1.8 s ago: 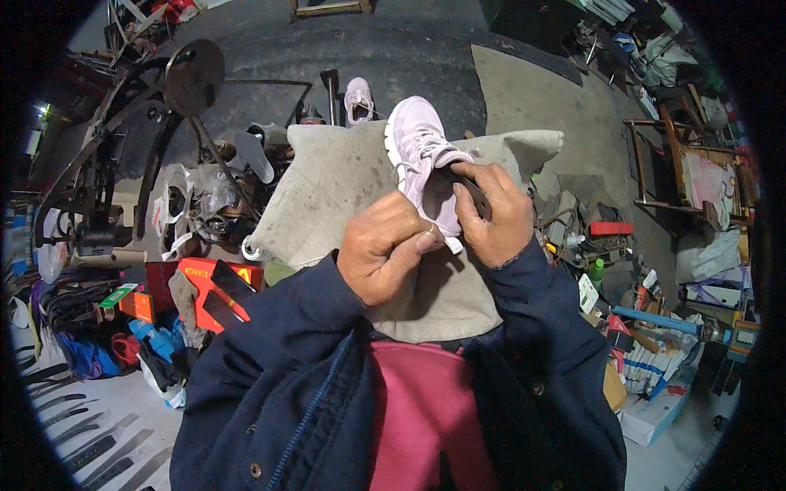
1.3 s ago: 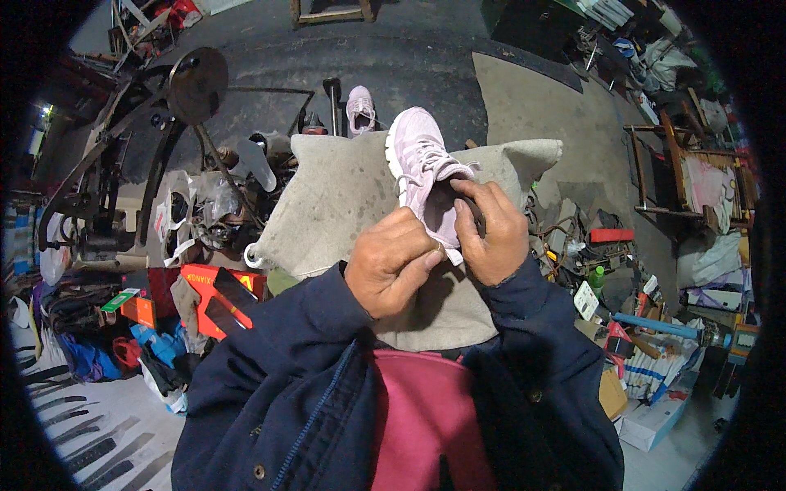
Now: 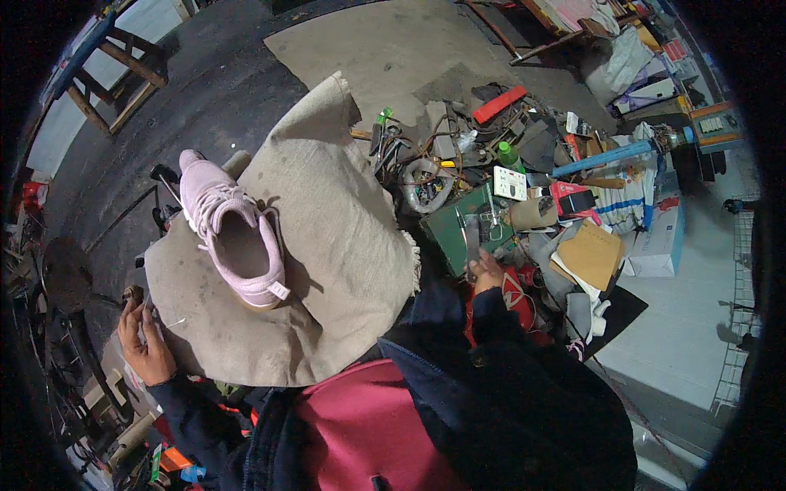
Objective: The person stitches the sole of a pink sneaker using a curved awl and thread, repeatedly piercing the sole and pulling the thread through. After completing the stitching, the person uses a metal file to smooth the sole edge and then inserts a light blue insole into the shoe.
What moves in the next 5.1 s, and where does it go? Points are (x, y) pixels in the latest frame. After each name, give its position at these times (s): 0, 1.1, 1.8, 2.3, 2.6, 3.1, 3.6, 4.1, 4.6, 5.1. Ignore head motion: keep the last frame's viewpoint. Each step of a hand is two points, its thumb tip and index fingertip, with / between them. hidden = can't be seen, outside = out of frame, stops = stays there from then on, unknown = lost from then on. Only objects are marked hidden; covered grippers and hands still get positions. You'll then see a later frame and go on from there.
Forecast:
pink sneaker: (236, 236) (261, 199) (272, 149) (301, 92) (340, 92) (327, 22) (258, 45) (241, 62) (218, 87) (209, 100)
light blue insole: (150, 288) (150, 288) (150, 288) (147, 281) (159, 282) (129, 248) (125, 238) (142, 213) (171, 207) (162, 187)
left hand: (145, 316)/(141, 304) (294, 299)/(278, 254) (210, 319)/(185, 293) (165, 271)/(166, 284) (180, 272)/(173, 289) (140, 270)/(142, 278) (126, 323)/(134, 331) (148, 285)/(149, 295) (201, 247)/(176, 260) (183, 215)/(184, 243)
right hand: (472, 258)/(476, 247) (434, 214)/(428, 201) (261, 169)/(234, 176) (257, 98)/(232, 103) (275, 86)/(246, 91) (296, 21)/(262, 28) (261, 47)/(224, 54) (248, 59)/(218, 66) (221, 89)/(208, 100) (209, 102)/(199, 111)

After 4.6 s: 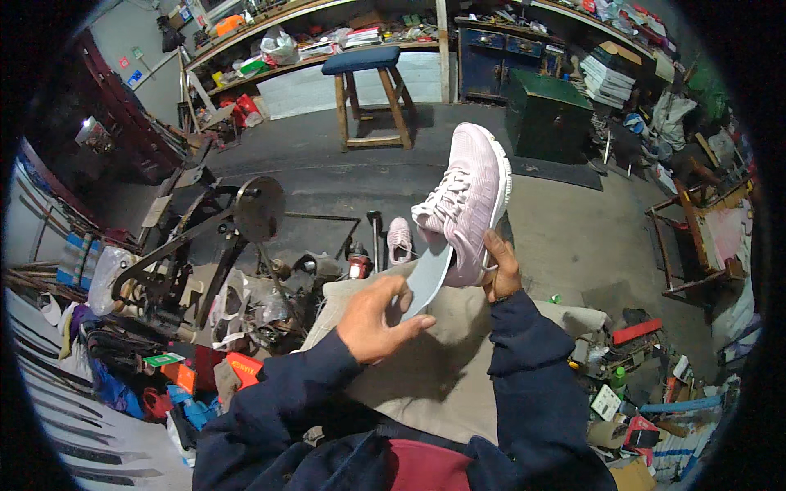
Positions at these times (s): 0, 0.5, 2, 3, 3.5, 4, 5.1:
pink sneaker: (468, 204) (458, 210) (453, 220) (435, 233) (424, 235) (404, 256) (413, 238)
light blue insole: (425, 280) (425, 261) (422, 270) hidden hidden hidden hidden
left hand: (425, 319)/(398, 310) (427, 291)/(407, 304) (417, 292)/(408, 301) (429, 281)/(431, 276) (408, 280)/(415, 251) (405, 273)/(401, 246) (428, 276)/(425, 261)
right hand: (492, 229)/(471, 221) (483, 234)/(463, 224) (473, 238)/(460, 246) (463, 243)/(446, 254) (443, 255)/(434, 265) (415, 270)/(411, 268) (423, 262)/(417, 257)

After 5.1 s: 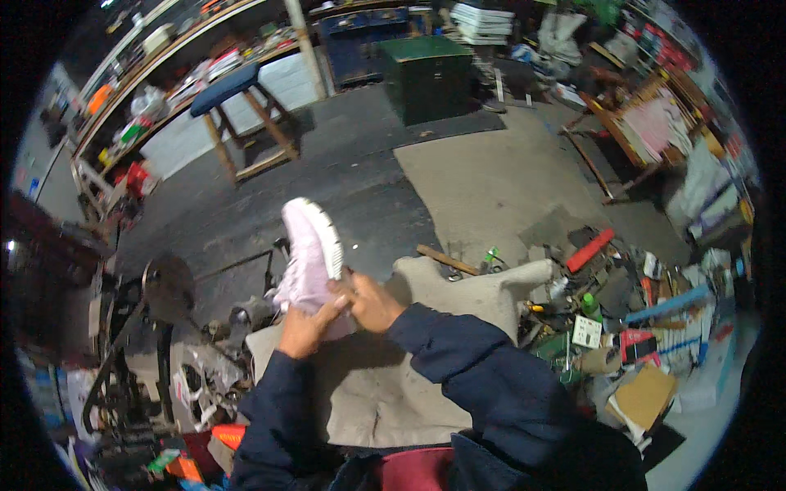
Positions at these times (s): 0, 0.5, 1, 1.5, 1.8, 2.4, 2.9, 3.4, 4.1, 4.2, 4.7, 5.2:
pink sneaker: (312, 264) (331, 247) (348, 240) (352, 234) (357, 230) (314, 259) (309, 266) (315, 269) stops
light blue insole: hidden hidden (362, 227) (377, 245) (367, 258) hidden hidden hidden hidden hidden hidden hidden
left hand: (340, 298)/(334, 281) (335, 302)/(324, 272) (298, 311)/(305, 299) (309, 314)/(316, 301) (312, 333)/(308, 310) (365, 325)/(347, 297) (361, 323)/(354, 300) (357, 320)/(353, 305) (372, 321)/(364, 297) (369, 320)/(364, 297) (357, 313)/(350, 291) (288, 298)/(315, 297)
right hand: (329, 286)/(326, 280) (372, 248)/(349, 261) (397, 226)/(340, 244) (416, 230)/(358, 234) (403, 250)/(380, 242) (349, 301)/(344, 266) (345, 306)/(339, 281) (344, 307)/(338, 281) (349, 298)/(343, 269) (348, 300)/(342, 272) (343, 299)/(341, 277) (346, 298)/(343, 270)

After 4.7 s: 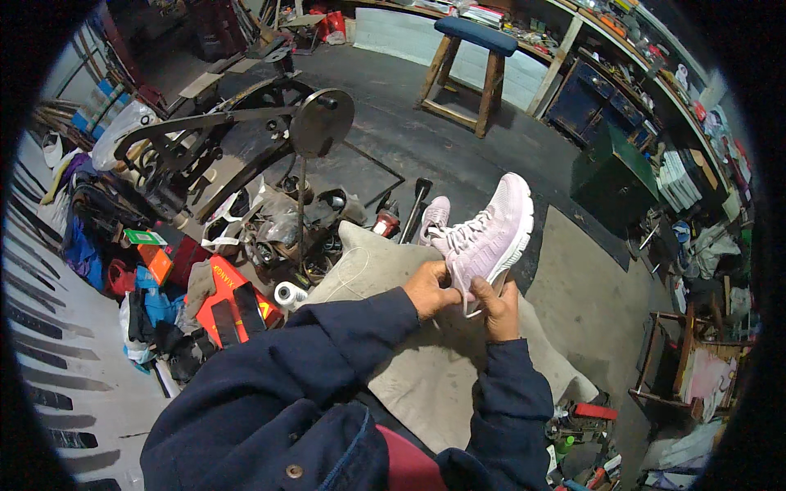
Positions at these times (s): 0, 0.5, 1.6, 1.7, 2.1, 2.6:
pink sneaker: (486, 242) (482, 244) (376, 182) (370, 188) (326, 202) (326, 203)
left hand: (469, 297)/(475, 277) (438, 236)/(452, 255) (379, 205)/(381, 177) (373, 211)/(373, 183) (336, 226)/(331, 205) (373, 235)/(376, 217)
right hand: (476, 280)/(479, 260) (476, 280)/(483, 257) (534, 274)/(512, 257) (530, 275)/(510, 259) (495, 292)/(491, 277) (484, 305)/(485, 289)

